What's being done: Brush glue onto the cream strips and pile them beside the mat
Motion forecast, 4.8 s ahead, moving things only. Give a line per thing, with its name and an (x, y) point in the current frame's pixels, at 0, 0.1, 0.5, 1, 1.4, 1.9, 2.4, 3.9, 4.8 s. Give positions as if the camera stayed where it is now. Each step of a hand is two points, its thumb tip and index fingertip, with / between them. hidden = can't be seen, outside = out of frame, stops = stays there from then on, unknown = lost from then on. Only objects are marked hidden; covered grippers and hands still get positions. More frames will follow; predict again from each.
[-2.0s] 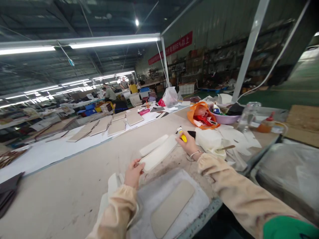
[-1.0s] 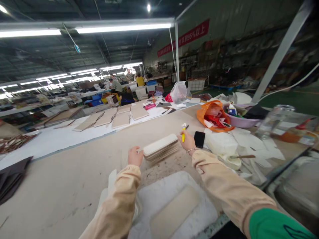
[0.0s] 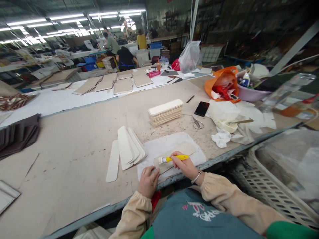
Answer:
yellow glue brush: (173, 159) (171, 159) (174, 158) (198, 145) (184, 156) (178, 160) (200, 147) (218, 147) (215, 146)
left hand: (157, 174)/(160, 169) (157, 174)/(160, 170) (157, 174)/(159, 171) (157, 174)/(160, 171) (157, 174)/(159, 171) (158, 174)/(159, 171) (158, 174)/(159, 171) (139, 175)/(138, 169) (103, 175)/(105, 177)
right hand: (173, 157)/(172, 160) (170, 157)/(170, 161) (172, 157)/(171, 160) (197, 143)/(195, 145) (183, 153)/(182, 157) (177, 159)/(177, 162) (198, 146)/(197, 149) (216, 145)/(214, 145) unknown

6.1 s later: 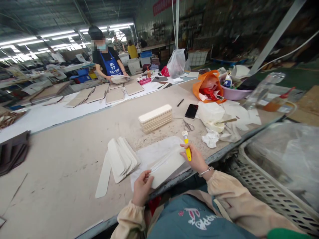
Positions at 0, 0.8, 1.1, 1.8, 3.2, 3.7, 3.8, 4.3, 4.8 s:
yellow glue brush: (187, 147) (181, 144) (170, 157) (186, 147) (188, 125) (191, 125) (192, 125) (194, 126) (195, 127)
beige backing strip: (162, 161) (162, 161) (162, 161) (162, 161) (170, 157) (176, 162) (177, 162) (180, 163) (181, 162)
cream strip: (167, 167) (165, 164) (167, 164) (166, 164) (169, 157) (174, 161) (176, 161) (179, 162) (180, 162)
left hand: (153, 176)/(151, 173) (152, 169)/(149, 167) (152, 169)/(150, 168) (153, 169)/(151, 168) (162, 170)/(164, 167) (174, 177)/(175, 175) (176, 177)/(175, 175) (178, 179)/(179, 176) (178, 182)/(174, 173)
right hand: (183, 153)/(186, 149) (179, 149)/(177, 146) (170, 164)/(169, 163) (182, 151)/(183, 150) (179, 131)/(187, 128) (182, 130)/(189, 126) (183, 130)/(189, 126) (186, 131)/(192, 127) (187, 133)/(192, 128)

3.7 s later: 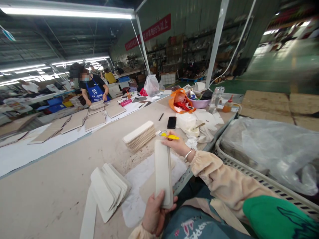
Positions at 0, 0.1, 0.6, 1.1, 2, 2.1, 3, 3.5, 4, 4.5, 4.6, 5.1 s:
yellow glue brush: (169, 136) (170, 136) (172, 137) (173, 137) (173, 136) (172, 136) (152, 115) (162, 120) (165, 166) (152, 184) (152, 182) (168, 160)
beige backing strip: (163, 174) (165, 174) (168, 173) (169, 173) (166, 169) (165, 169) (138, 130) (139, 133) stops
cream strip: (162, 174) (164, 174) (167, 173) (168, 173) (166, 169) (165, 169) (137, 129) (138, 132) stops
left hand: (165, 190)/(167, 188) (167, 190)/(167, 188) (170, 191)/(170, 189) (170, 194)/(166, 187) (164, 189)/(164, 186) (162, 188)/(163, 185) (124, 134)/(124, 135) (128, 150)/(126, 147) (148, 207)/(150, 199) (147, 207)/(150, 203) stops
right hand: (163, 142)/(168, 137) (163, 142)/(168, 137) (167, 143)/(171, 138) (168, 144)/(171, 139) (168, 142)/(172, 138) (168, 141)/(171, 138) (149, 118)/(150, 116) (158, 123)/(160, 122) (164, 165)/(162, 166) (149, 183)/(150, 186) (150, 182)/(151, 185) (166, 159)/(167, 162)

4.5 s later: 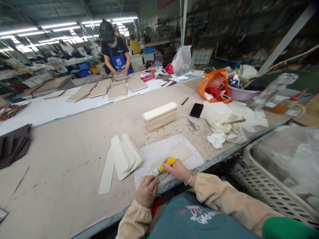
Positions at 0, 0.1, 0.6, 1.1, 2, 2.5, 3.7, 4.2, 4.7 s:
yellow glue brush: (165, 165) (167, 164) (186, 148) (177, 159) (195, 145) (174, 173) (173, 170) (176, 159) (190, 144)
right hand: (164, 164)/(164, 167) (165, 163)/(164, 165) (185, 146)/(184, 149) (176, 158)/(175, 160) (192, 146)/(190, 146) (175, 173)/(174, 172) (169, 171)/(168, 174) (174, 158)/(174, 162) (189, 144)/(189, 148)

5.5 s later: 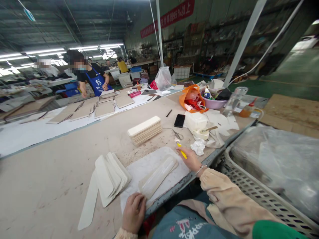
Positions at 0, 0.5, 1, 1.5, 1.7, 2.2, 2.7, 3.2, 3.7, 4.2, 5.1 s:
yellow glue brush: (181, 149) (184, 158) (185, 159) (182, 162) (182, 167) (180, 158) (170, 151) (169, 153) (168, 166) (177, 160) (166, 172)
cream strip: (89, 202) (89, 194) (86, 196) (140, 201) (170, 204) (164, 191) (159, 177) stops
left hand: (145, 199)/(146, 197) (100, 208)/(93, 204) (77, 214)/(74, 214) unknown
right hand: (180, 153)/(177, 150) (182, 164)/(180, 159) (182, 164)/(181, 159) (180, 169)/(179, 165) (179, 173)/(180, 168) (174, 165)/(178, 160) (166, 157)/(167, 153) (166, 158)/(166, 154) (166, 171)/(166, 169) (175, 163)/(174, 163) (165, 180)/(165, 177)

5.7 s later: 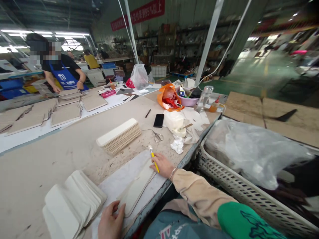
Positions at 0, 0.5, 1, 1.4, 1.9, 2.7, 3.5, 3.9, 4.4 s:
yellow glue brush: (154, 160) (157, 158) (148, 159) (162, 144) (187, 136) (189, 139) (189, 134) (183, 133) (172, 131)
beige backing strip: (137, 188) (139, 187) (133, 186) (149, 187) (169, 173) (174, 186) (175, 178) (170, 179) (165, 171)
cream strip: (138, 189) (139, 188) (133, 186) (150, 186) (169, 170) (174, 185) (174, 177) (170, 179) (165, 171)
left hand: (124, 205)/(120, 204) (122, 206)/(119, 204) (130, 200)/(123, 182) (141, 192)/(139, 179) (151, 200)/(153, 196) (169, 192)/(168, 192) (169, 205)/(170, 190) (166, 206)/(168, 193) (157, 189)/(161, 188)
right hand: (151, 167)/(152, 164) (153, 164)/(154, 161) (141, 171)/(150, 161) (152, 155)/(161, 145) (174, 149)/(184, 138) (180, 153)/(185, 142) (178, 142)/(185, 134) (174, 142)/(180, 135) (164, 138)/(171, 132)

